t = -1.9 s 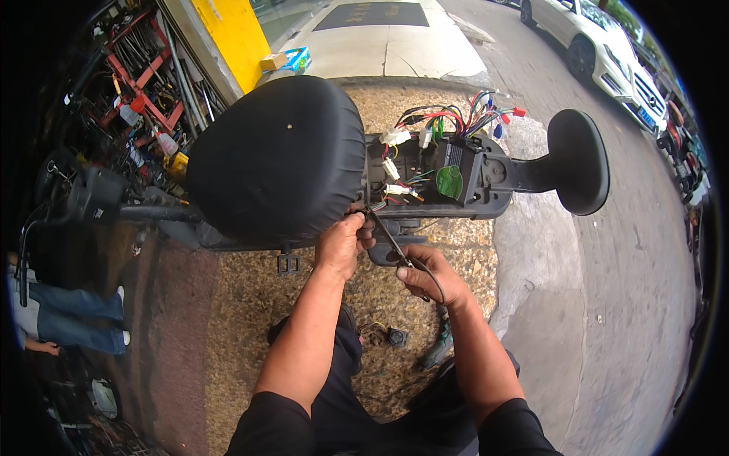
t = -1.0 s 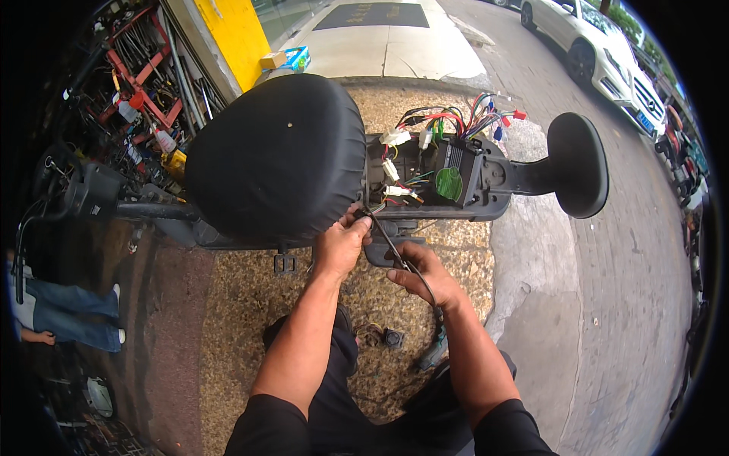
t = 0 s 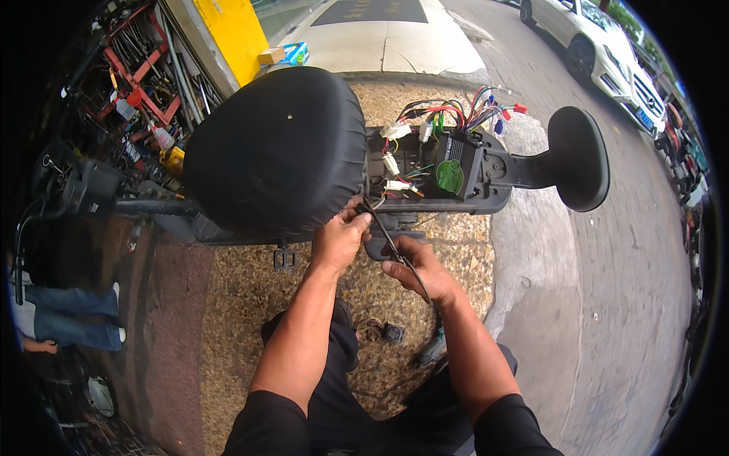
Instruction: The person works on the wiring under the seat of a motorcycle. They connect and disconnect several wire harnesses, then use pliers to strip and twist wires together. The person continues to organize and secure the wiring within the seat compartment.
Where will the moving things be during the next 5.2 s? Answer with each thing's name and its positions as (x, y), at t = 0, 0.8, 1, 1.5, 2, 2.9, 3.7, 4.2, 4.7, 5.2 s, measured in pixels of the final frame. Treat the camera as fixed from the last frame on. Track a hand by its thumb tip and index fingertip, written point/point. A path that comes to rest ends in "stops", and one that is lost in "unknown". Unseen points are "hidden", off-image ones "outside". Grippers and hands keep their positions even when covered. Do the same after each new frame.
left hand: (368, 215)/(366, 202) (367, 215)/(363, 202) (369, 218)/(366, 204) (368, 217)/(365, 204) (368, 218)/(366, 204) (366, 212)/(364, 199) (358, 206)/(362, 202) stops
right hand: (381, 267)/(387, 258) (380, 262)/(387, 256) (379, 260)/(384, 252) (378, 258)/(381, 251) (380, 260)/(384, 248) (385, 267)/(387, 260) (379, 269)/(386, 260) (381, 267)/(396, 254) (386, 261)/(399, 244) (386, 265)/(399, 251)

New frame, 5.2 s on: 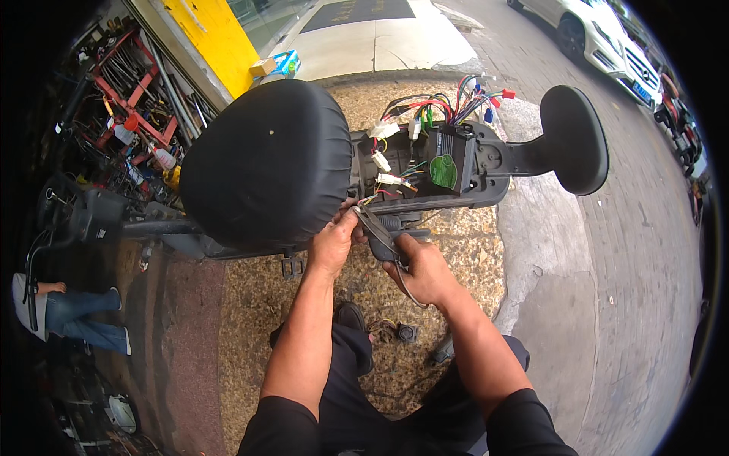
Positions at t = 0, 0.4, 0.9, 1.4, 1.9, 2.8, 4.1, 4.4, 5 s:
right hand: (388, 266)/(400, 251) (389, 267)/(403, 253) (390, 269)/(403, 253) (393, 267)/(406, 249) (384, 265)/(397, 247) (379, 260)/(393, 252) (385, 271)/(396, 270) (384, 270)/(396, 267) (400, 264)/(414, 251)

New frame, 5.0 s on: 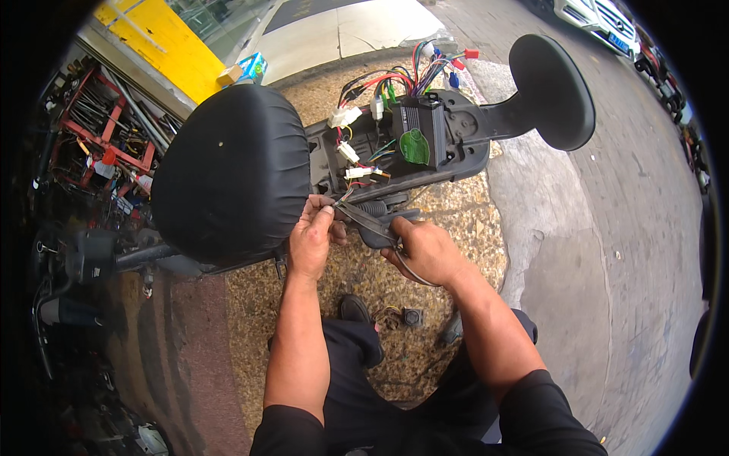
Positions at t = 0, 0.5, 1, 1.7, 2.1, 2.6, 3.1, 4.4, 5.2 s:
large metal scissors: (390, 238) (393, 235) (394, 234) (392, 233) (389, 239) (379, 242) (371, 242) (380, 239) (382, 247)
right hand: (387, 252)/(400, 236) (392, 249)/(401, 226) (393, 247)/(403, 226) (393, 247)/(403, 226) (385, 255)/(391, 235) (374, 257)/(386, 239) (364, 260)/(379, 246) (364, 248)/(379, 246) (366, 259)/(376, 256)

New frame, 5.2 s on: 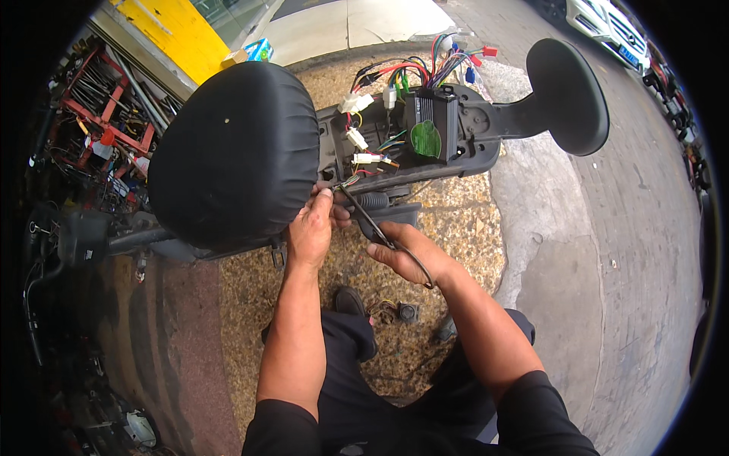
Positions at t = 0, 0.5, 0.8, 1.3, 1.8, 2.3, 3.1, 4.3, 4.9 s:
left hand: (324, 188)/(330, 186) (329, 194)/(333, 184) (331, 193)/(334, 181) (328, 192)/(330, 181) (323, 186)/(332, 182) (322, 186)/(330, 186) (324, 189)/(331, 186) (333, 199)/(330, 183) (338, 197)/(338, 186)

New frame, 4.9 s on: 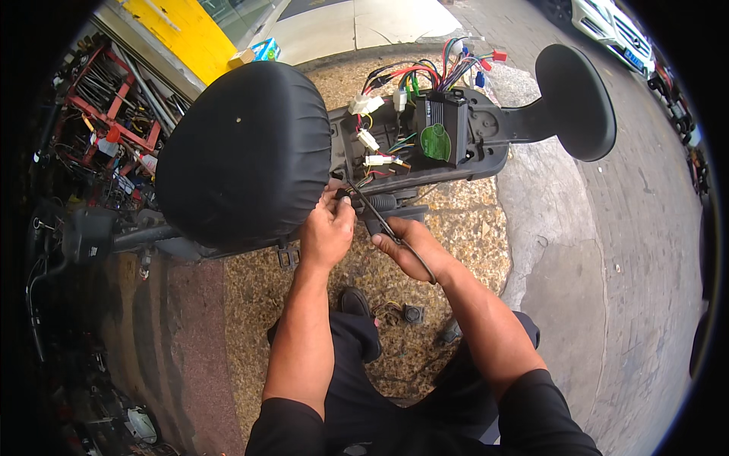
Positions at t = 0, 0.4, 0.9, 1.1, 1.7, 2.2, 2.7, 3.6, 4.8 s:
large metal scissors: (393, 235) (415, 219) (363, 172) (367, 170) (403, 174) (405, 193) (416, 220) (371, 170) (398, 187)
black cable with thin colored wires: (353, 188) (360, 187) (364, 184) (365, 183) (369, 179) (370, 177) (361, 176) hidden (377, 179)
left hand: (347, 198)/(347, 188) (355, 193)/(354, 183) (356, 189)/(360, 193) (358, 191)/(360, 193) (352, 173)/(357, 176) (360, 181)/(361, 179) (348, 172)/(356, 177) (357, 170)/(348, 158) (372, 190)/(379, 178)
right hand: (373, 241)/(385, 242) (392, 225)/(399, 197) (362, 189)/(369, 157) (362, 184)/(370, 161) (391, 180)/(393, 172) (389, 189)/(392, 178) (397, 217)/(405, 201) (363, 177)/(375, 156) (383, 184)/(392, 177)

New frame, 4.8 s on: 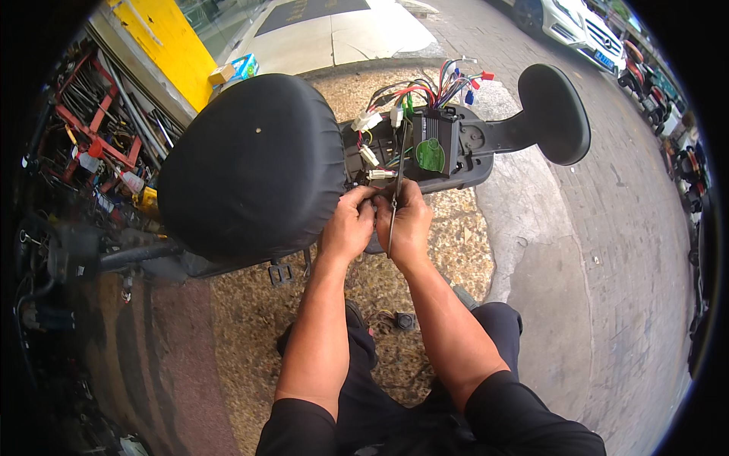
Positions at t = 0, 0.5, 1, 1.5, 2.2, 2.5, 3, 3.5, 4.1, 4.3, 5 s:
large metal scissors: (395, 198) (404, 226) (400, 228) (397, 224) (396, 228) (396, 224) (395, 222) (408, 234) (396, 220) stops
black cable with thin colored wires: (374, 192) (367, 193) (359, 193) (359, 192) stops
right hand: (381, 195)/(389, 189) (393, 230)/(402, 219) (397, 238)/(412, 228) (396, 236)/(408, 224) (392, 238)/(405, 228) (392, 236)/(407, 226) (393, 235)/(406, 225) (389, 241)/(395, 242) (398, 229)/(410, 221) (395, 234)/(410, 225) (392, 236)/(410, 225)

